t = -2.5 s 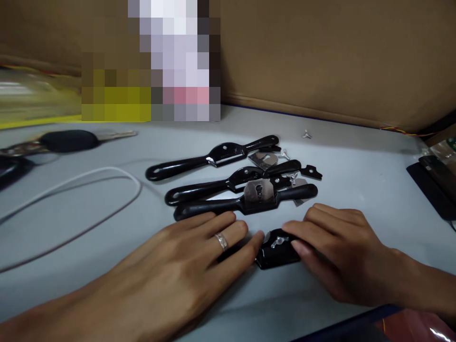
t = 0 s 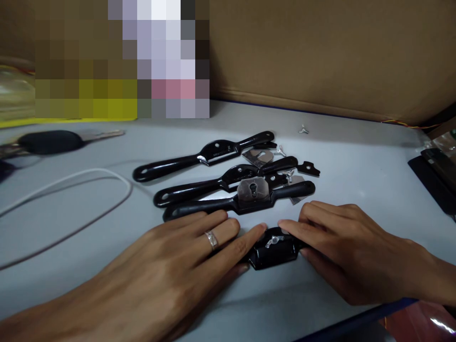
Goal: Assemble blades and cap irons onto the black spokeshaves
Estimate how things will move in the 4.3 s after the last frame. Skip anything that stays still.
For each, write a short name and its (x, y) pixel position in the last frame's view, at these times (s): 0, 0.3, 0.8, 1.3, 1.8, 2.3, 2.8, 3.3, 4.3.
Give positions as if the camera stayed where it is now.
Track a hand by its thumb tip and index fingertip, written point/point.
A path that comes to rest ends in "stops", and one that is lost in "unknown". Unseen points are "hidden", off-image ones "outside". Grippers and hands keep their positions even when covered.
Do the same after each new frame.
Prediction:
left hand: (227, 253)/(267, 226) (235, 252)/(259, 235) (238, 256)/(262, 240) (241, 249)/(263, 236) (232, 254)/(263, 239) (235, 249)/(262, 238) (225, 256)/(262, 237) (217, 261)/(259, 240) (223, 263)/(253, 242)
right hand: (309, 244)/(286, 246) (312, 240)/(293, 246) (318, 237)/(303, 255) (316, 235)/(306, 256) (311, 233)/(302, 256) (305, 228)/(299, 256) (305, 229)/(301, 256) (304, 236)/(302, 260) (315, 241)/(299, 253)

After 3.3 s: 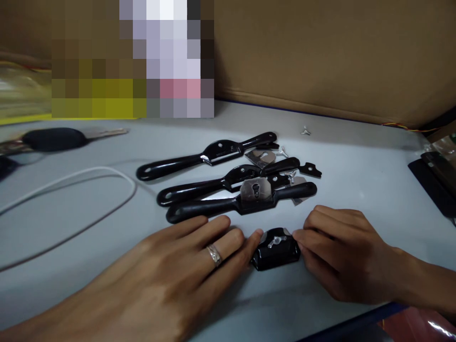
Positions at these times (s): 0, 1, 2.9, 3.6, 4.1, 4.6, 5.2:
black spokeshave with blade and cap: (276, 249) (276, 250) (275, 256) (354, 175) (351, 161) stops
black spokeshave body: (256, 199) (256, 199) (256, 199) (258, 202) (277, 244) stops
slotted steel blade: (256, 191) (256, 191) (256, 191) (254, 193) (277, 234) stops
slotted steel blade: (299, 185) (299, 185) (299, 185) (299, 185) (299, 186) (312, 191) (312, 188)
left hand: (219, 261)/(261, 241) (224, 264)/(255, 242) (231, 263)/(268, 248) (222, 264)/(246, 237) (199, 249)/(270, 230) (199, 252)/(259, 229) (225, 245)/(260, 226)
right hand: (306, 237)/(303, 261) (317, 242)/(301, 254) (285, 235)/(283, 260) (361, 172)/(355, 181) (322, 188)/(291, 186) (308, 194)/(323, 194) (318, 190)/(313, 186)

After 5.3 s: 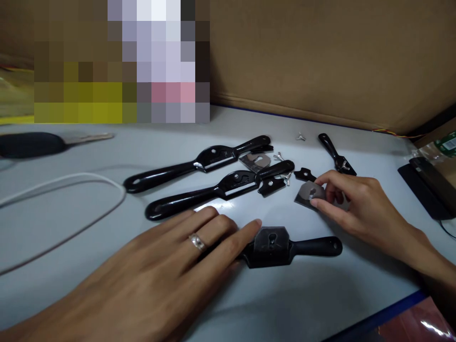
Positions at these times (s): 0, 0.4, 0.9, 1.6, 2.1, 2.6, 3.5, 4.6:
black spokeshave body: (271, 252) (271, 251) (271, 251) (270, 247) (272, 257) (274, 266) (276, 263) (273, 261)
slotted steel blade: (271, 241) (273, 240) (271, 245) (271, 236) (284, 223) (275, 257) stops
slotted steel blade: (310, 195) (320, 198) (316, 197) hidden hidden (320, 201) stops
left hand: (217, 258)/(253, 223) (197, 260)/(263, 239) (206, 251)/(272, 243) (207, 264)/(251, 227) unknown
right hand: (314, 197)/(312, 193) (319, 190)/(314, 178) (314, 186)/(304, 188) (279, 229)/(271, 217) (290, 208)/(295, 226) (273, 235)/(283, 256) (334, 146)/(325, 157) (305, 173)/(309, 181)

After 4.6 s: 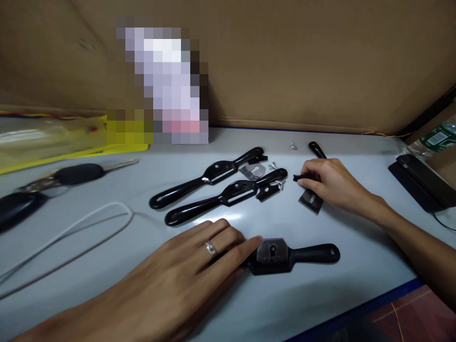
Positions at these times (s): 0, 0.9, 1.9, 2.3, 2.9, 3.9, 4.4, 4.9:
black spokeshave body: (271, 258) (270, 260) (271, 259) (273, 258) (272, 259) (270, 259) (271, 262) (267, 269)
slotted steel blade: (272, 252) hidden (274, 243) (274, 242) (263, 244) hidden hidden hidden
black cap iron: (304, 178) (263, 253) (266, 254) (268, 252) (265, 252) (260, 253) (261, 255) (261, 259)
silver wing screw: (281, 184) (281, 184) (298, 189) (295, 191) (276, 241) (273, 242) (275, 252) (271, 249)
left hand: (218, 258)/(260, 241) (220, 251)/(259, 252) (230, 258)/(250, 260) (215, 253)/(243, 272) (222, 255)/(246, 268) (225, 257)/(248, 267) (228, 258)/(245, 277) (234, 264)/(245, 282)
right hand: (300, 177)/(304, 184) (275, 243)/(283, 266) (297, 191)/(294, 196) (289, 193)/(294, 200) (266, 237)/(266, 252) (265, 241)/(272, 256) (278, 232)/(282, 257) (281, 238)/(279, 262)

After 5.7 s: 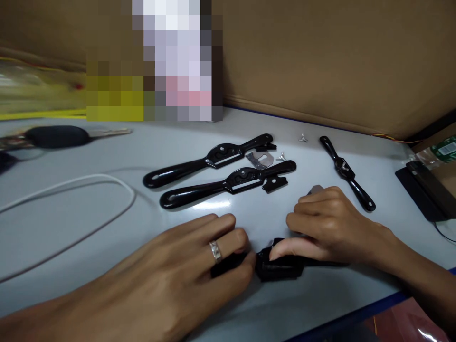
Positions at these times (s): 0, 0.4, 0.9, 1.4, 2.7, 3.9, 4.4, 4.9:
left hand: (224, 253)/(253, 272) (234, 257)/(250, 275) (222, 259)/(251, 272) (237, 259)/(254, 269) (223, 260)/(250, 274) (234, 250)/(255, 267) (229, 246)/(261, 256) (219, 254)/(252, 258)
right hand: (254, 245)/(301, 240) (281, 234)/(291, 263) (267, 226)/(308, 246) (259, 252)/(310, 232) (280, 215)/(303, 249) (266, 237)/(317, 243) (261, 252)/(265, 252) (264, 249)/(279, 253)

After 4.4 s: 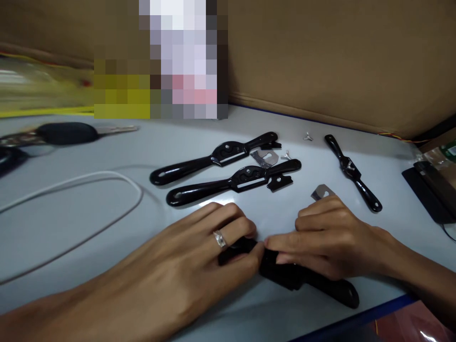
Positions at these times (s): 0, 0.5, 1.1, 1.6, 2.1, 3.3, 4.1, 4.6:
black spokeshave body: (281, 270) (280, 258) (278, 251) (280, 251) (279, 250) (282, 252) stops
black cap iron: (279, 264) (278, 252) (281, 244) stops
silver wing screw: (282, 246) (283, 244) (283, 239) (280, 235) (278, 231) hidden (279, 238) hidden
left hand: (234, 245)/(266, 255) (224, 252)/(257, 257) (227, 248)/(266, 236) (222, 247)/(265, 243) (219, 245)/(264, 243) (229, 248)/(269, 247) (216, 250)/(268, 240) (232, 235)/(268, 244)
right hand: (266, 251)/(270, 251) (269, 249)/(283, 253) (280, 227)/(283, 237) (304, 230)/(274, 243) (299, 227)/(279, 249) (262, 236)/(283, 243) (280, 219)/(286, 242) (283, 217)/(279, 245)

